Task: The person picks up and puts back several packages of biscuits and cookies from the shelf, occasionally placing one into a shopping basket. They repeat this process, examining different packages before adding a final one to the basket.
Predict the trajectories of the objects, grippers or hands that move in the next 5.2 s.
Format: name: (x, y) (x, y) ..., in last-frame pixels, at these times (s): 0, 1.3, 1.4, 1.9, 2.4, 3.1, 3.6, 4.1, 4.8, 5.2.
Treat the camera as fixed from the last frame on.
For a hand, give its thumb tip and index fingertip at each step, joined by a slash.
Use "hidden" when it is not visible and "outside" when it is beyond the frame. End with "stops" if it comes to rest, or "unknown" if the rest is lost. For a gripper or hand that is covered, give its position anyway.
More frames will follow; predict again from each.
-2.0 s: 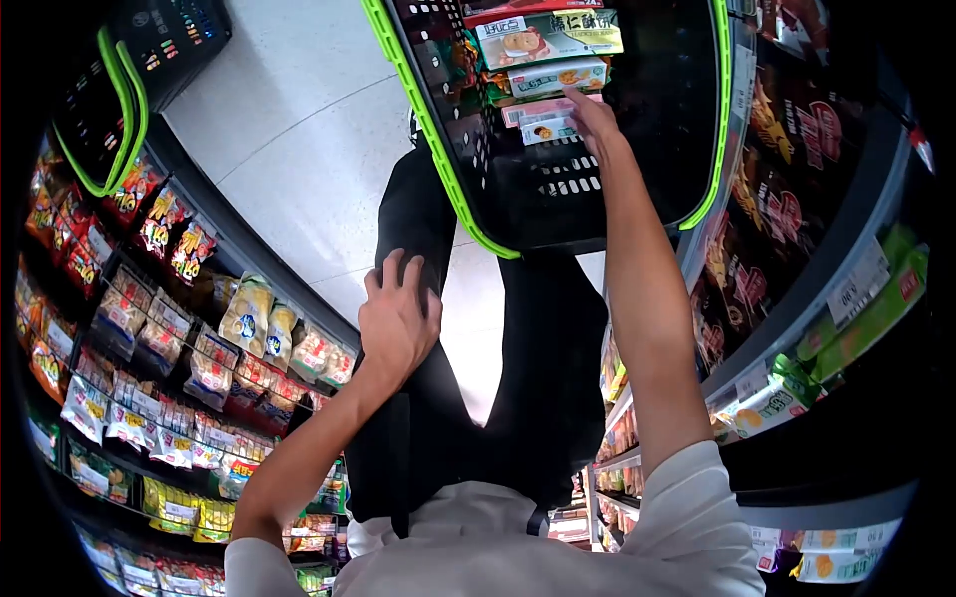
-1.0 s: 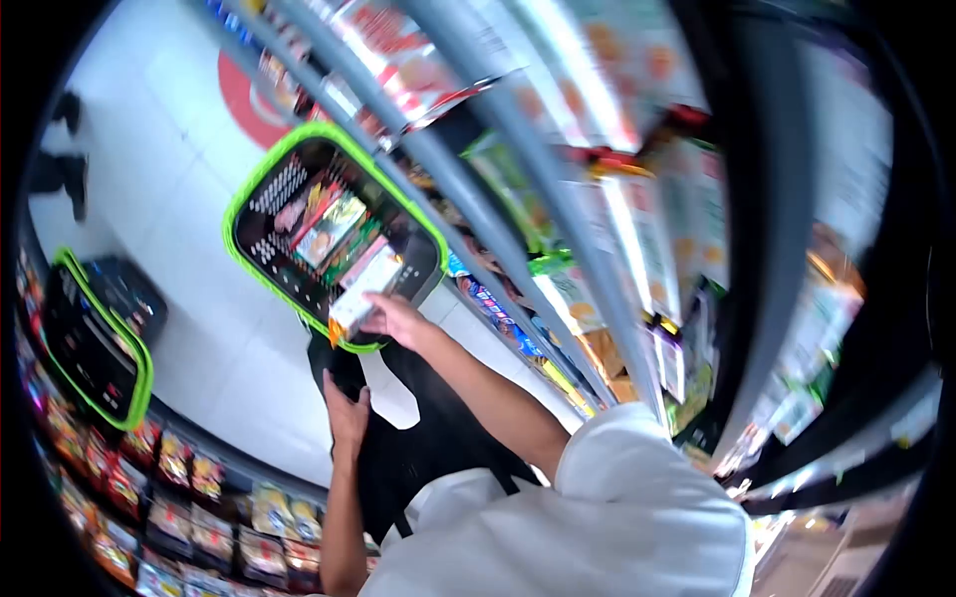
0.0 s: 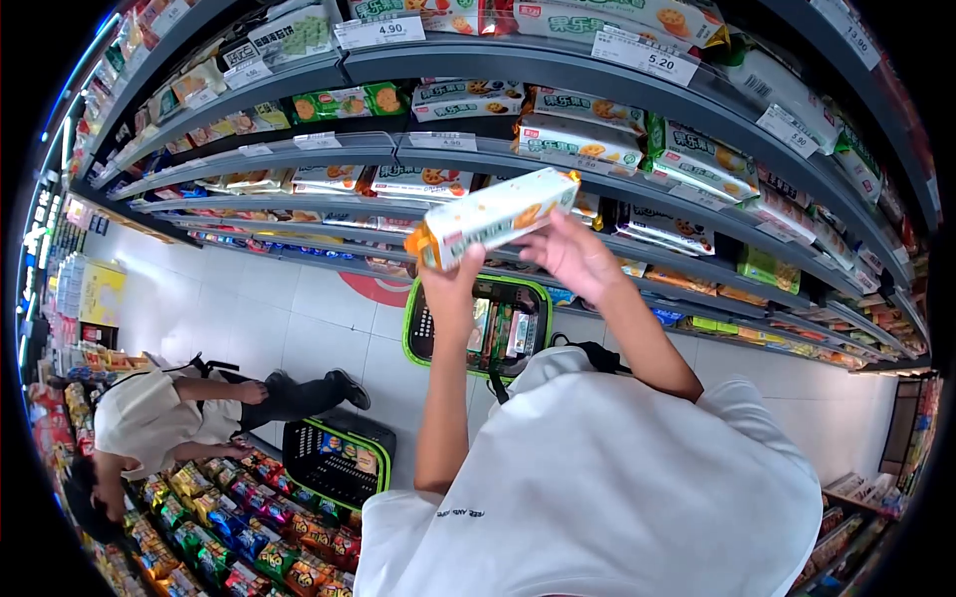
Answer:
white and orange biscuit pack: (496, 216) (576, 124) (575, 121) (587, 123) stops
white and purple blueberry biscuit pack: (517, 335) (517, 335) (517, 335) (517, 335) (517, 335) (517, 335) (517, 335) (517, 338) (499, 345) (450, 326)
left hand: (475, 245)/(449, 224) (543, 123)/(500, 118) (548, 129)/(490, 112) (560, 129)/(524, 111) (497, 257)/(476, 240) (509, 416)/(499, 415) (520, 400)/(498, 394) (505, 395)/(493, 395) (512, 397)/(497, 400) (431, 329)/(437, 323)
right hand: (553, 214)/(528, 206) (629, 186)/(605, 175) (624, 191)/(603, 180) (617, 220)/(600, 210) (557, 252)/(546, 251) (484, 339)/(484, 340) (514, 327)/(512, 321) (521, 330)/(512, 326) (497, 345)/(509, 343) (465, 308)/(474, 323)

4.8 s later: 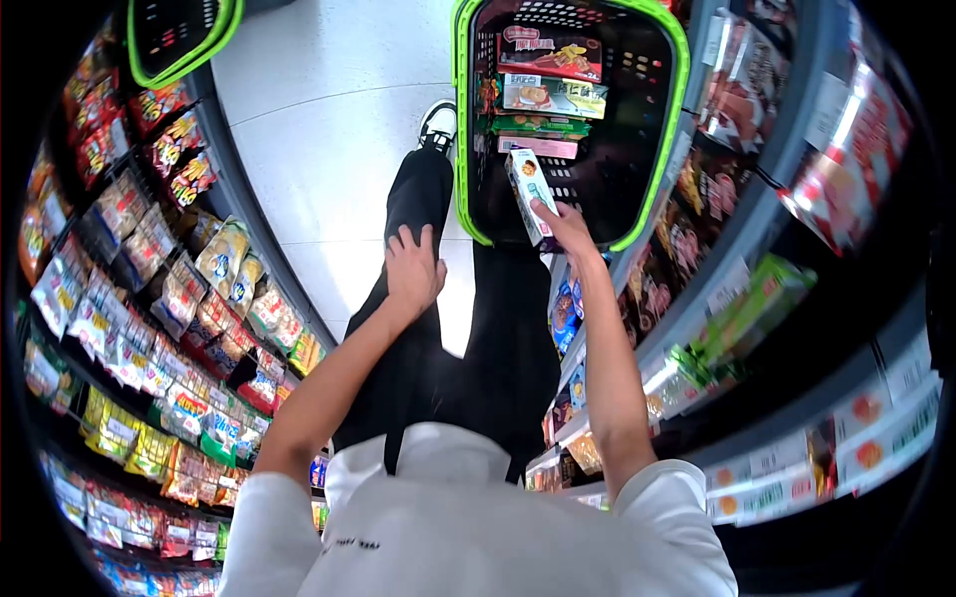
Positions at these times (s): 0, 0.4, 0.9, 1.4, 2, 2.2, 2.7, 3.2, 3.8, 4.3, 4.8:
white and purple blueberry biscuit pack: (532, 197) (647, 469) outside outside hidden hidden hidden hidden hidden hidden hidden
left hand: (436, 261)/(421, 229) (657, 562)/(673, 471) outside unknown
right hand: (533, 204)/(537, 208) (681, 475)/(634, 435) outside outside unknown

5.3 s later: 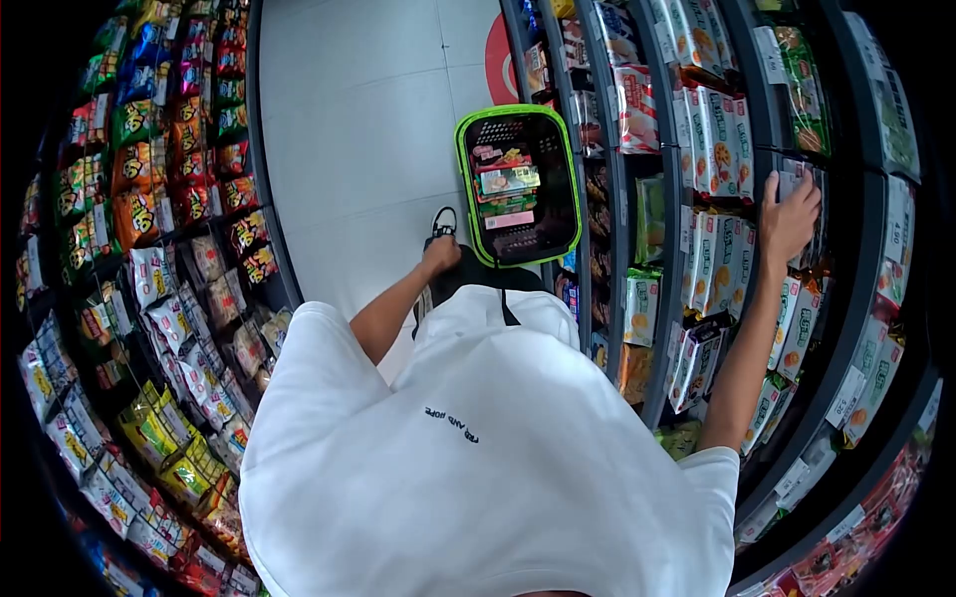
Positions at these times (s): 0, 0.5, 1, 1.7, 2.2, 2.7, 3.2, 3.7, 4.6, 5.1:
left hand: (455, 246)/(455, 249) (422, 252)/(415, 259) (449, 246)/(443, 251) (425, 262)/(412, 263) unknown
right hand: (777, 173)/(806, 170) (776, 168)/(804, 169) (780, 173)/(808, 174) (783, 183)/(809, 185) (785, 187)/(810, 187) (791, 189)/(817, 191) (797, 189)/(818, 185) (770, 97)/(778, 92) outside outside

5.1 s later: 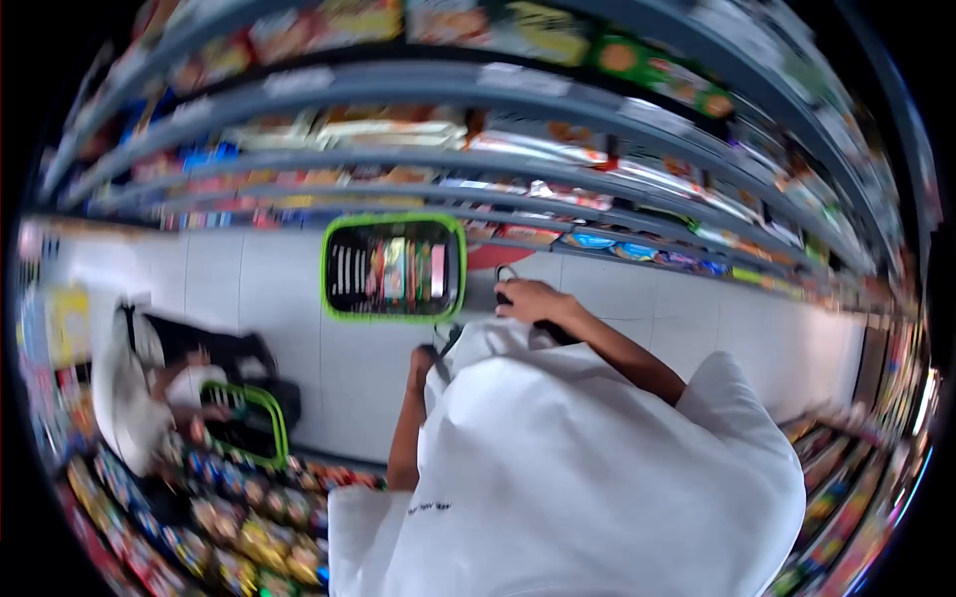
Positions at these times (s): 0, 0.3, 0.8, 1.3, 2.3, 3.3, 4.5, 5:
green cracker pack: (418, 272) (418, 272) (418, 272) (417, 273) (425, 281) (509, 171) (676, 97) (674, 110)
left hand: (436, 353)/(436, 353) (451, 362)/(452, 366) (465, 351)/(454, 365) (445, 337)/(434, 345) (457, 348)/(446, 357) (481, 155)/(487, 148) (678, 100)/(679, 114) (667, 93)/(663, 87)
right hand: (499, 312)/(500, 293) (469, 298)/(462, 282) (433, 263)/(424, 254) (428, 255)/(415, 248) (433, 279)/(443, 264) (568, 213)/(569, 184) (736, 139)/(752, 117) (729, 125)/(747, 114)

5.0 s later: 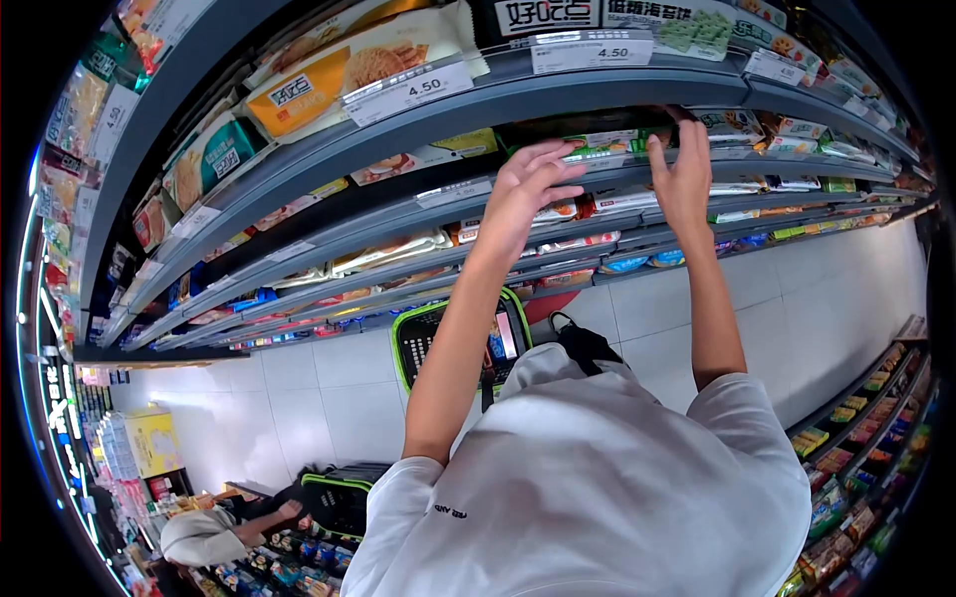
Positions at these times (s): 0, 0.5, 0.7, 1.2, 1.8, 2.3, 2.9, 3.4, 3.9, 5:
white, yellow and green almond cookie pack: (464, 344) (464, 344) (464, 344) (464, 344) (464, 344) (464, 344) (465, 342) (462, 349) (467, 350) (367, 299)
left hand: (560, 161)/(565, 146) (490, 264)/(502, 252) (466, 311)/(476, 304) (484, 386)/(492, 383) (488, 418)/(484, 418) (491, 420)/(487, 417) (491, 418)/(490, 414) (490, 420)/(489, 416) (487, 422)/(485, 420) (335, 319)/(336, 299)
right hand: (657, 139)/(671, 114) (581, 157)/(585, 129) (518, 187)/(515, 158) (442, 295)/(429, 275) (454, 343)/(456, 340) (473, 341)/(479, 340) (461, 339)/(468, 336) (456, 337)/(443, 347) (469, 355)/(468, 345) (408, 320)/(414, 292)

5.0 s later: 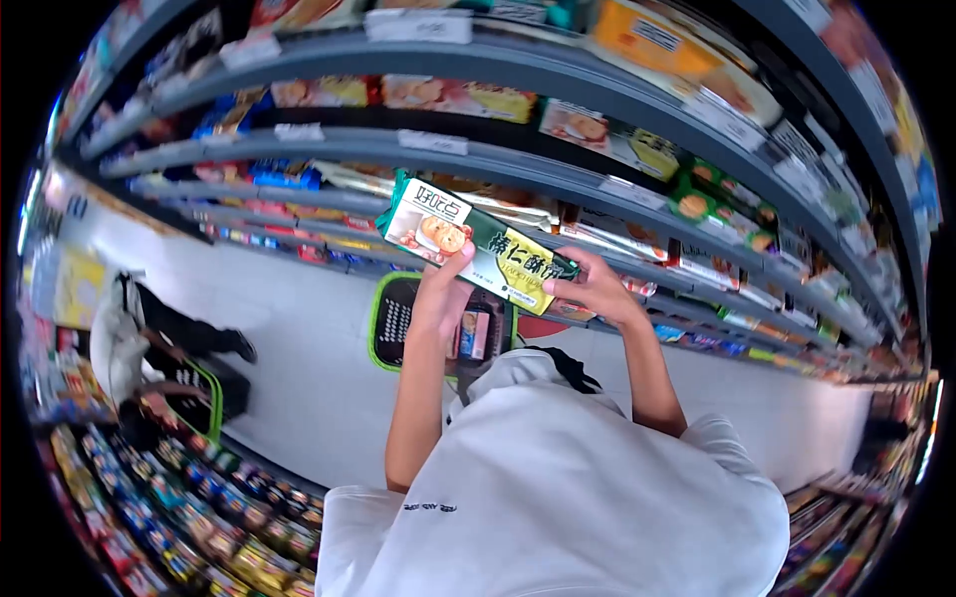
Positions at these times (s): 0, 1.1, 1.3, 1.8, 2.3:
white, yellow and green almond cookie pack: (478, 245) (606, 157) (613, 155) (595, 148) (595, 148)
left hand: (470, 248)/(465, 226) (578, 173)/(597, 175) (590, 157)/(607, 167) (590, 170)/(600, 176) (504, 238)/(516, 236)
right hand: (546, 289)/(545, 264) (701, 228)/(719, 186) (697, 213)/(713, 177) (688, 204)/(703, 185) (627, 202)/(630, 175)

